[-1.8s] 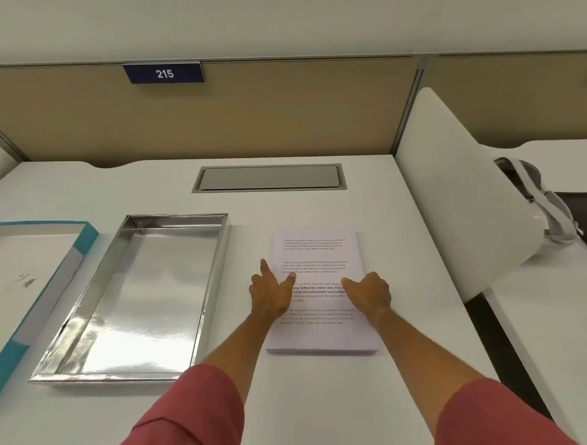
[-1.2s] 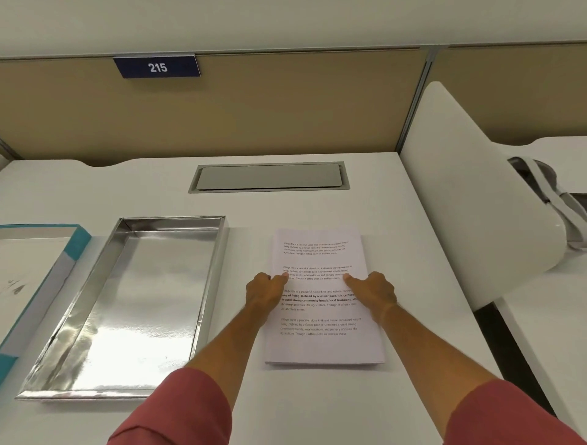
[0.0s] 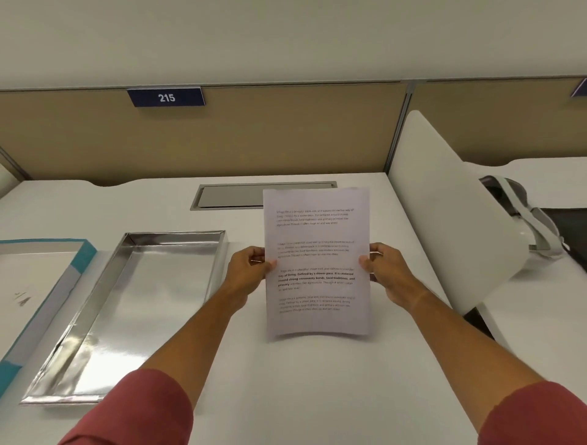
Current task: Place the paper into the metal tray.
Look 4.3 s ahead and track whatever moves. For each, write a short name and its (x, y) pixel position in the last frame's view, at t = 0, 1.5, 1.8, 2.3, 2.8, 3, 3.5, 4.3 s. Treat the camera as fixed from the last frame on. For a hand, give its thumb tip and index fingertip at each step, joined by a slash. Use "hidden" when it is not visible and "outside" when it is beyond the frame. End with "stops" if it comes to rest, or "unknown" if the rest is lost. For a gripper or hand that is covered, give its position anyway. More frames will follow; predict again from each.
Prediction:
stack of printed paper: (317, 263) (322, 262) (322, 261) (319, 265) (264, 265) (226, 268) (143, 291) (138, 303)
left hand: (274, 262)/(271, 256) (270, 264)/(270, 251) (272, 263)/(269, 252) (266, 265)/(264, 255) (203, 266)/(200, 254) (161, 267)/(160, 257) (80, 282)/(79, 277) (103, 289)/(95, 290)
right hand: (362, 257)/(358, 250) (370, 267)/(366, 253) (370, 267)/(367, 256) (368, 261)/(366, 252) (318, 246)/(314, 241) (279, 246)/(278, 242) (192, 271)/(200, 272) (180, 288)/(181, 292)

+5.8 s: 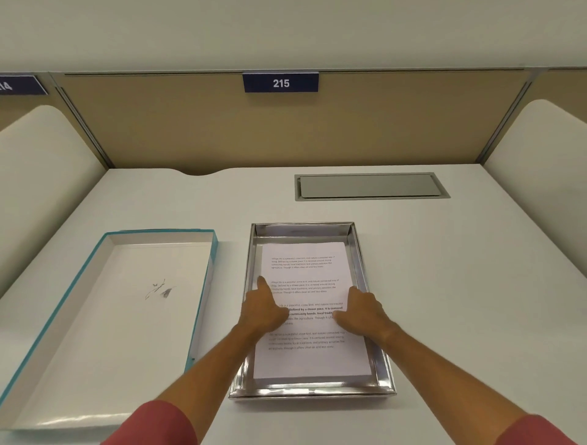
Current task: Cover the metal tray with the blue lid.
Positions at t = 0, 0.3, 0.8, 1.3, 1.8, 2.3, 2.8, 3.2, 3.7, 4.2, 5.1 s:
blue box lid with white panel: (125, 315) (125, 315) (125, 315) (125, 315) (125, 315) (125, 315) (125, 315) (125, 315) (125, 315) (129, 315) (168, 217)
left hand: (290, 310)/(267, 280) (295, 377)/(271, 304) (288, 377)/(271, 307) (301, 289)/(282, 291) (255, 240)/(281, 266) (252, 240)/(264, 278) (275, 248)/(265, 268) (269, 281)/(239, 243) (215, 304)/(186, 271) (196, 310)/(195, 314) (129, 162)/(132, 176)
right hand: (335, 312)/(344, 302) (337, 375)/(345, 304) (341, 378)/(341, 307) (326, 306)/(342, 291) (353, 242)/(335, 265) (356, 239)/(351, 278) (337, 244)/(345, 259) (276, 279)/(297, 239) (229, 296)/(253, 250) (225, 301)/(257, 254) (254, 252)/(276, 223)

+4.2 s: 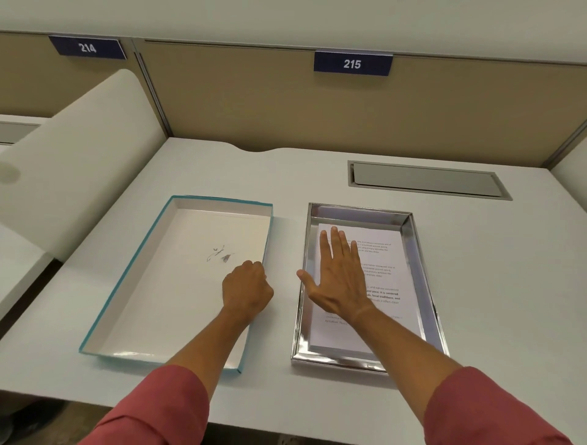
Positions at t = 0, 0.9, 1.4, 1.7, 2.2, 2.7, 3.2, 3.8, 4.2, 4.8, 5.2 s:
blue box lid with white panel: (191, 273) (255, 185) (333, 183) (353, 199) (388, 231) (384, 250) (377, 256) (373, 263) (371, 270) (368, 276) (368, 278)
left hand: (260, 276)/(257, 279) (254, 122)/(253, 135) (269, 134)/(287, 145) (280, 180)/(286, 181) (312, 208)/(314, 220) (315, 234)/(308, 236) (312, 239)/(306, 241) (314, 247)/(305, 243) (308, 254)/(302, 253) (310, 260)/(300, 260) (308, 264)/(301, 265)
right hand: (296, 270)/(324, 230) (333, 226)/(351, 201) (384, 218)/(366, 227) (422, 221)/(409, 230) (463, 233)/(450, 240) (456, 244)/(452, 252) (442, 249)/(446, 258) (432, 262)/(435, 271) (431, 266)/(435, 273) (425, 272)/(434, 275) (423, 277)/(431, 279)

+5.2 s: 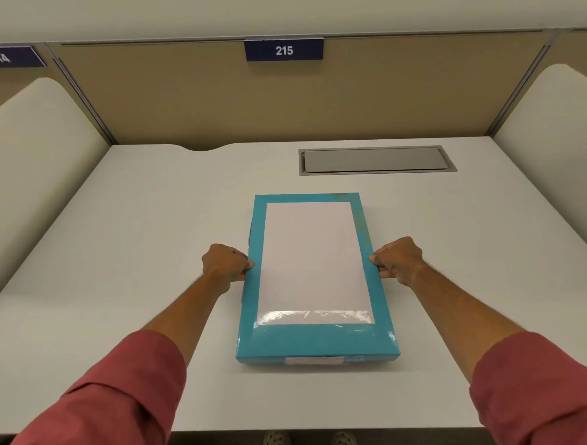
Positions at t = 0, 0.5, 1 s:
left hand: (253, 260)/(246, 261) (254, 261)/(247, 263) (265, 245)/(247, 236)
right hand: (367, 257)/(375, 258) (366, 254)/(376, 257) (369, 237)/(382, 236)

